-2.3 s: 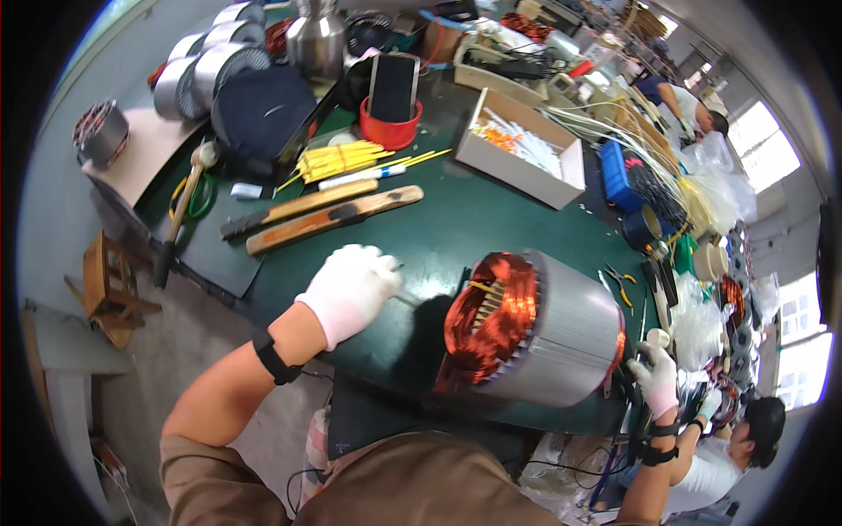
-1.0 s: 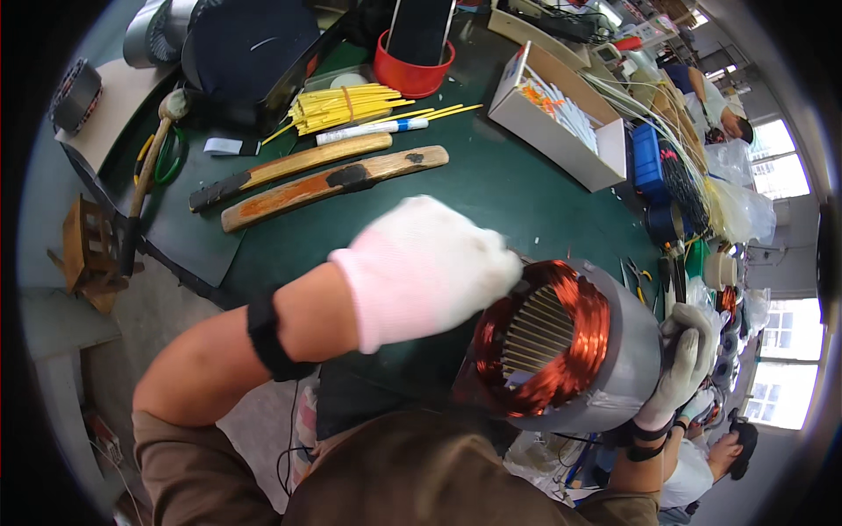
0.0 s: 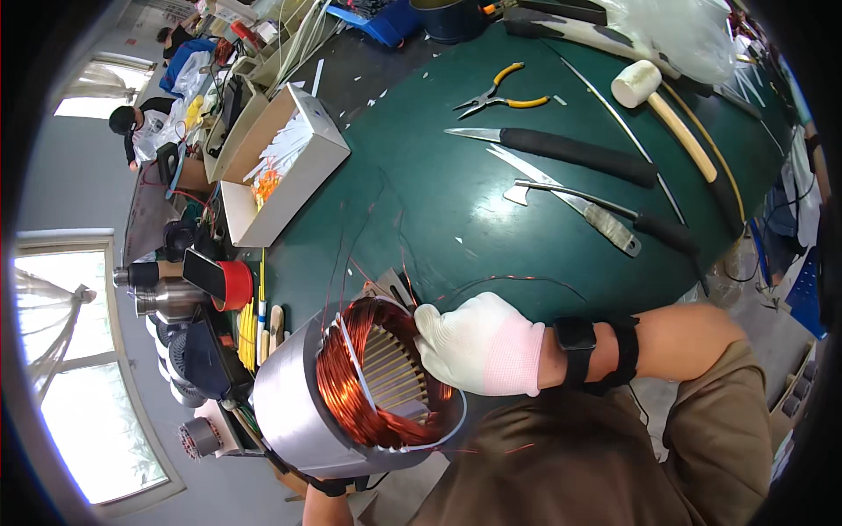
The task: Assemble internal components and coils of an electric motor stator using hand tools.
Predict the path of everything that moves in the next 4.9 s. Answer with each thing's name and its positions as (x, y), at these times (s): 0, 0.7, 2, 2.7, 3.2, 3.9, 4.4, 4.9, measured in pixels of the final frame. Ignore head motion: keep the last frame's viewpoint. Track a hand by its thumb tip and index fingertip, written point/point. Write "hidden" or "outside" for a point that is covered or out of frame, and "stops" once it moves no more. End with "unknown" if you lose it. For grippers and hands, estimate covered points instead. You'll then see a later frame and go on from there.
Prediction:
flat forked metal blade with taped handle: (568, 197) (568, 197) (568, 197) (630, 223) (503, 348) (479, 316) (392, 337) (385, 355)
right hand: (433, 349)/(440, 327) (404, 320)/(405, 293) (567, 269)/(572, 263) (648, 228)/(645, 211) (583, 308)/(563, 288) (541, 312)/(505, 312) (461, 356)/(436, 345) (437, 370)/(430, 352)

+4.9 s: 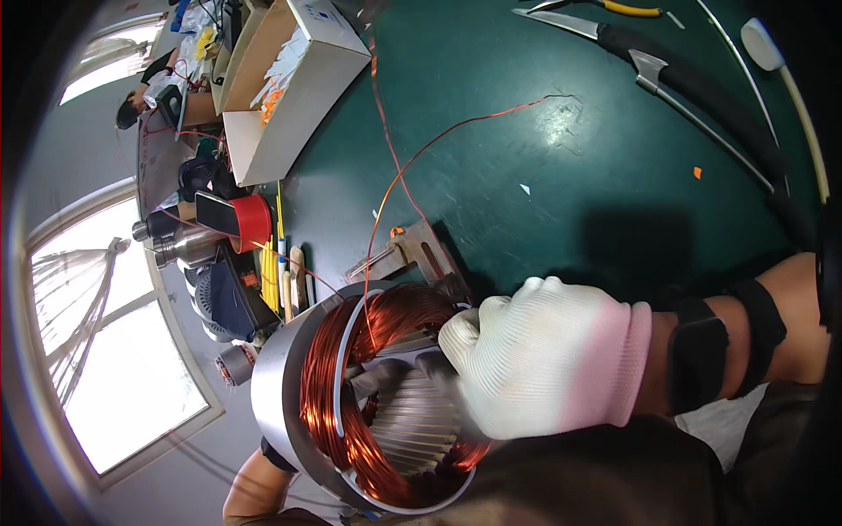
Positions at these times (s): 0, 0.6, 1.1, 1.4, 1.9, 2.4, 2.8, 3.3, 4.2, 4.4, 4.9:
motor stator with copper coils: hidden hidden (380, 370) (366, 388) (366, 388) (366, 388) (364, 430) (372, 405) (365, 386) (370, 390) (361, 395)
flat forked metal blade with taped handle: (410, 352) (615, 318) (275, 10) (599, 41) (656, 149) (677, 165) stops
metal rod presser with flat foot and black handle: (730, 147) (730, 147) (730, 147) (730, 147) (730, 147) (748, 155) (605, 344) (546, 331) (406, 363) (403, 363) (450, 350)
right hand: (477, 367)/(471, 337) (684, 342)/(711, 324) outside (644, 96)/(603, 46) (705, 212)/(714, 186) (788, 228)/(787, 192) (694, 354)/(655, 328) (680, 333)/(585, 331) (461, 383)/(493, 313) (478, 390)/(511, 311) (515, 363)/(468, 335)

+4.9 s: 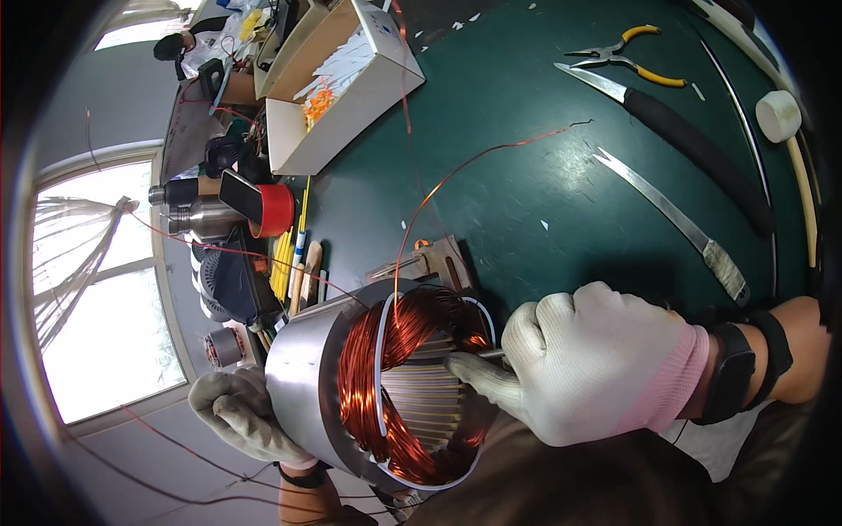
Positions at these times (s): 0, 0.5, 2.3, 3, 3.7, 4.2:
metal rod presser with flat foot and black handle: (460, 356) (477, 353) (561, 362) (555, 366) (508, 354) (621, 284)
left hand: (221, 397)/(221, 379) (227, 400)/(232, 385) (219, 402)/(230, 385) (216, 404)/(226, 383) (213, 396)/(231, 376) (289, 375)/(289, 356)
right hand: (515, 375)/(478, 345) (561, 362)/(533, 351) (652, 378)/(620, 361) (648, 383)/(602, 364) (589, 368)/(577, 350) (640, 319)/(627, 268)

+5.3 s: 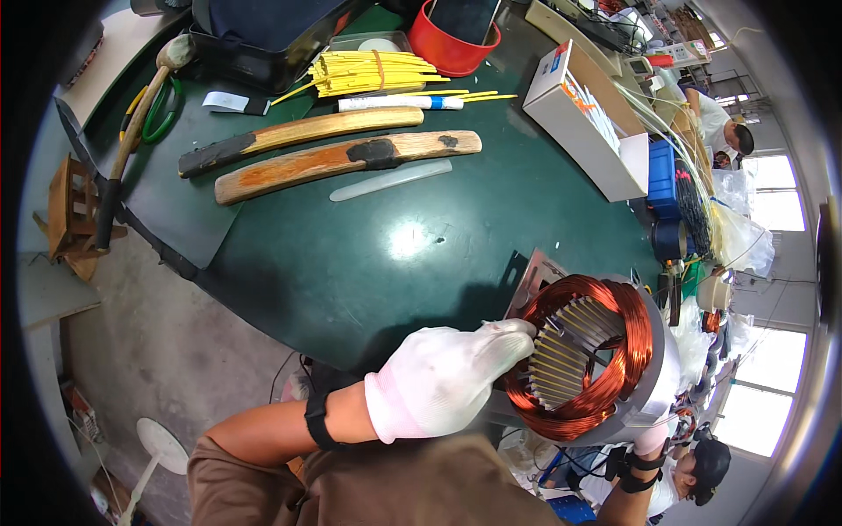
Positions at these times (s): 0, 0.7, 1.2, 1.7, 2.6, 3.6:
metal rod presser with flat foot and black handle: (585, 352) (582, 365) (578, 349) (565, 333) (544, 308) hidden
thin yellow slot wedge: hidden hidden hidden hidden (498, 264) (533, 308)
left hand: (489, 361)/(524, 342) (492, 386)/(527, 359) (427, 330)/(462, 320) (350, 60)/(347, 56) (468, 281)/(469, 271) (519, 307)/(500, 302)
right hand: (665, 398)/(651, 388) (697, 356)/(682, 341) (692, 351)/(679, 336) (668, 381)/(665, 363) (610, 386)/(615, 368) (615, 383)/(622, 372)

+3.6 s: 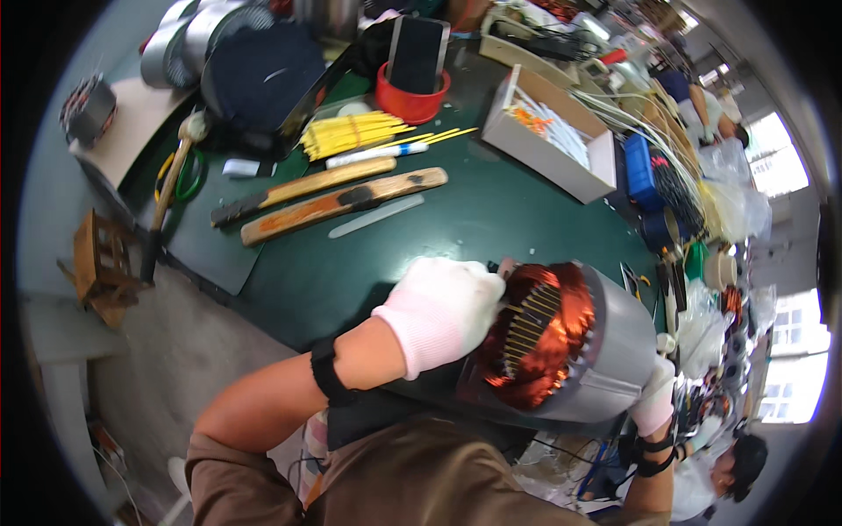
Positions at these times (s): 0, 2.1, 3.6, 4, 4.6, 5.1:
translucent gray plastic stick: (376, 214) hidden (390, 227) (464, 296) (472, 289) (457, 291)
metal rod presser with flat foot and black handle: hidden (592, 338) (648, 358) stops
left hand: (493, 305)/(475, 304) (435, 256)/(419, 243) (379, 232)/(376, 228) (436, 314)/(443, 292) (460, 310)/(455, 295) (430, 316)/(421, 294)
right hand: (618, 370)/(623, 359) (604, 355)/(611, 354) (672, 338)/(671, 319) (680, 295)/(664, 279) (681, 305)/(667, 294) (683, 315)/(669, 306)

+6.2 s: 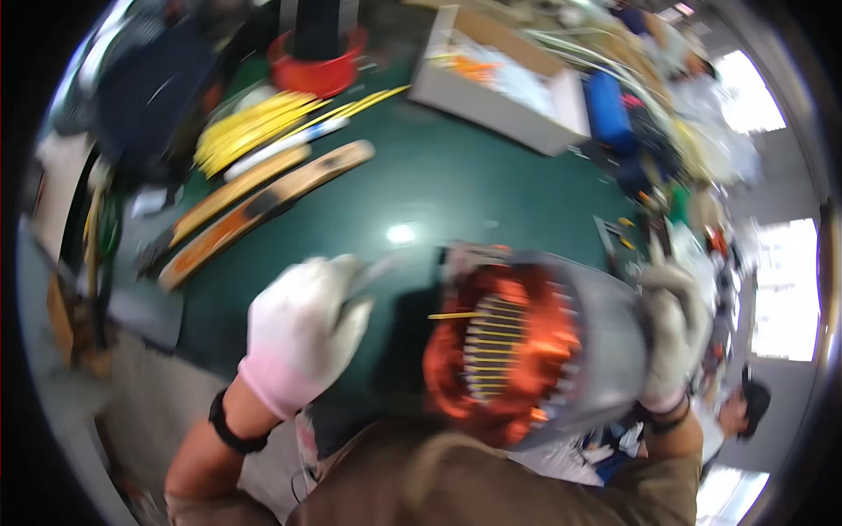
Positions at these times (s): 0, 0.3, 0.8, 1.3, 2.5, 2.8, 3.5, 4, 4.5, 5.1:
translucent gray plastic stick: (368, 276) (377, 274) (334, 308) (336, 306) (336, 306) (336, 306) (368, 297) (409, 316) (419, 309) hidden
white mallet with wooden handle: hidden (682, 341) (645, 308) (782, 198) (362, 314) (391, 322) (664, 171) (660, 179) (667, 176) (681, 180)
left hand: (357, 301)/(353, 275) (393, 322)/(397, 311) (398, 298)/(405, 293) (424, 360)/(449, 329) (443, 354)/(472, 307) (440, 355)/(470, 317) (349, 320)/(348, 312) (387, 335)/(380, 314) (381, 319)/(391, 304) (427, 322)/(413, 313)
right hand: (657, 293)/(642, 274) (718, 276)/(707, 260) (638, 332)/(644, 327) (776, 259)/(780, 200) (575, 268)/(500, 224) (592, 277)/(524, 233) (681, 239)/(686, 196) (664, 243)/(665, 218) (668, 240)/(661, 226) (680, 245)/(672, 233)

